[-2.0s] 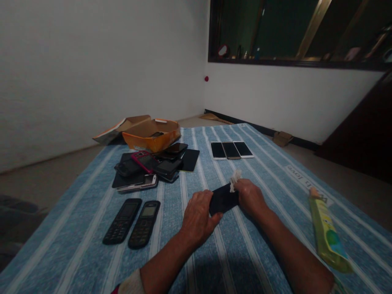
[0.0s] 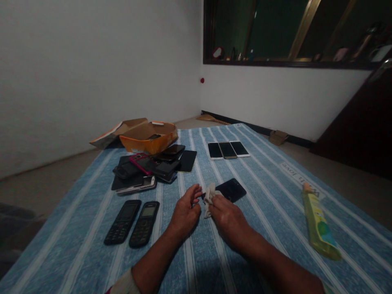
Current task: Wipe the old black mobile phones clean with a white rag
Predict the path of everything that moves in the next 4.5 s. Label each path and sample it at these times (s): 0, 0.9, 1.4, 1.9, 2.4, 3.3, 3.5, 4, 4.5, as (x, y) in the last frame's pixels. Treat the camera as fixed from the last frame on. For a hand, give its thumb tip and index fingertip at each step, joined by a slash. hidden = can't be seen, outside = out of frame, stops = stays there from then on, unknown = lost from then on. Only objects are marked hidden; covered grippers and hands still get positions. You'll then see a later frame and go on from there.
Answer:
white rag: (210, 198) (208, 199) (213, 196) (210, 201) (212, 192) (228, 187) (215, 194) (213, 189) (215, 184)
left hand: (198, 206)/(201, 186) (199, 203)/(200, 186) (198, 201)/(197, 187) (198, 203)/(199, 187) (199, 202)/(199, 187) (213, 213)/(209, 189) (213, 213)/(210, 190) (212, 212)/(208, 184) (214, 211)/(215, 186)
right hand: (212, 211)/(206, 209) (209, 212)/(203, 206) (218, 206)/(210, 206) (215, 213)/(206, 211) (216, 203)/(208, 205) (232, 198)/(224, 200) (220, 205)/(213, 206) (218, 202)/(210, 201) (217, 192)/(212, 190)

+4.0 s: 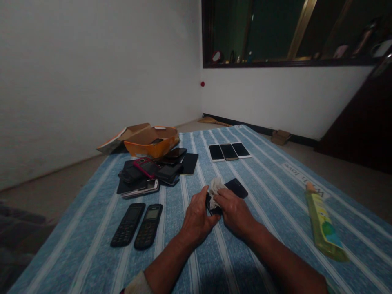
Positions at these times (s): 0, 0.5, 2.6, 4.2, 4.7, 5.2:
white rag: (215, 190) (217, 186) (222, 185) (210, 195) (220, 187) (218, 187)
right hand: (220, 203)/(212, 203) (218, 193)/(214, 192) (228, 193)/(219, 188) (218, 202)/(208, 197) (226, 194)/(217, 188) (224, 195)/(216, 189)

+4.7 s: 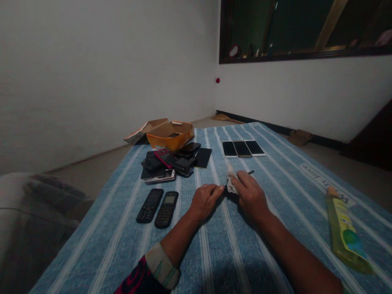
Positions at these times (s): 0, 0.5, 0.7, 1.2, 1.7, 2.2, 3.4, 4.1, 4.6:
black smartphone: (237, 184) (238, 184) (237, 182) (235, 180) (235, 177) (232, 179) (230, 191) (229, 192) (237, 183)
white rag: (232, 180) (230, 180) (226, 182) (229, 176) (221, 177) (243, 167) (242, 186) (239, 186) (226, 191)
left hand: (222, 186)/(222, 198) (222, 186)/(222, 197) (221, 185)/(220, 197) (218, 183)/(218, 197) (216, 183)/(218, 195) (217, 184)/(218, 196) (229, 211)/(224, 194) (224, 210)/(222, 186) (222, 200)/(222, 186)
right hand: (237, 188)/(229, 181) (235, 188)/(228, 182) (231, 187)/(225, 182) (236, 183)/(229, 176) (227, 184)/(219, 181) (252, 175)/(243, 169) (252, 190)/(245, 193) (248, 189)/(241, 192) (240, 191)/(229, 181)

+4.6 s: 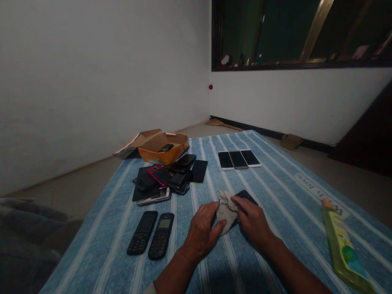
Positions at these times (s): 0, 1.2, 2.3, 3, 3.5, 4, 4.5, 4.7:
left hand: (223, 220)/(222, 205) (232, 227)/(228, 206) (214, 217)/(214, 212) (220, 221)/(221, 214) (229, 223)/(229, 215) (226, 222)/(226, 221) (225, 226)/(224, 220) (225, 223)/(224, 219)
right hand: (240, 209)/(229, 199) (229, 214)/(227, 197) (236, 204)/(231, 198) (236, 213)/(232, 212) (230, 213)/(231, 211) (230, 209)/(228, 204) (231, 207)/(224, 210) (231, 209)/(224, 209)

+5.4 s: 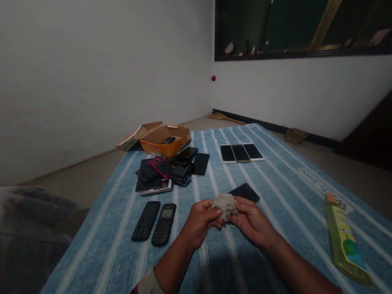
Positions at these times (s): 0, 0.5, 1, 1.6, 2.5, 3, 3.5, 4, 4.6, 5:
black smartphone: (242, 195) (242, 195) (242, 195) (242, 196) (241, 197) (241, 196) (240, 197) (235, 203) (234, 202) (240, 197)
white rag: (225, 205) (225, 203) (228, 204) (231, 204) (228, 202) (228, 201) (228, 205) (234, 195) (239, 192) (222, 202)
left hand: (223, 211)/(221, 209) (226, 211)/(222, 207) (225, 212)/(232, 211) (222, 212)/(221, 210) (225, 211)/(229, 202) (226, 207)/(231, 205) (223, 207)/(226, 188) (217, 205)/(220, 196) (230, 218)/(224, 200) (226, 217)/(223, 197)
right hand: (232, 203)/(226, 199) (228, 206)/(222, 202) (232, 204)/(225, 201) (232, 204)/(227, 201) (234, 210)/(226, 206) (235, 211)/(223, 206) (235, 209)/(224, 205) (240, 201)/(232, 200) (243, 197)/(235, 197) (227, 205)/(219, 199)

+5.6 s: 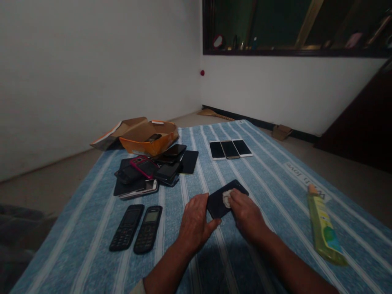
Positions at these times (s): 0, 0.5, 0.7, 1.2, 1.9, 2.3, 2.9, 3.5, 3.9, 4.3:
white rag: (227, 198) (218, 209) (227, 201) (226, 203) (204, 202) (207, 196) (206, 194) (205, 195) (208, 194) (221, 187)
left hand: (215, 218)/(211, 196) (215, 218)/(212, 197) (215, 218)/(211, 196) (215, 219)/(210, 196) (211, 218)/(204, 191) (212, 216)/(206, 192) (210, 216)/(203, 198) (209, 215)/(206, 198) (212, 215)/(207, 199) (211, 216)/(209, 199)
right hand: (234, 206)/(224, 200) (225, 218)/(217, 210) (236, 209)/(226, 202) (236, 211)/(225, 202) (206, 211)/(202, 207) (208, 201)/(207, 203) (211, 198)/(208, 200) (210, 197)/(206, 199) (213, 195)/(211, 200) (227, 188)/(222, 192)

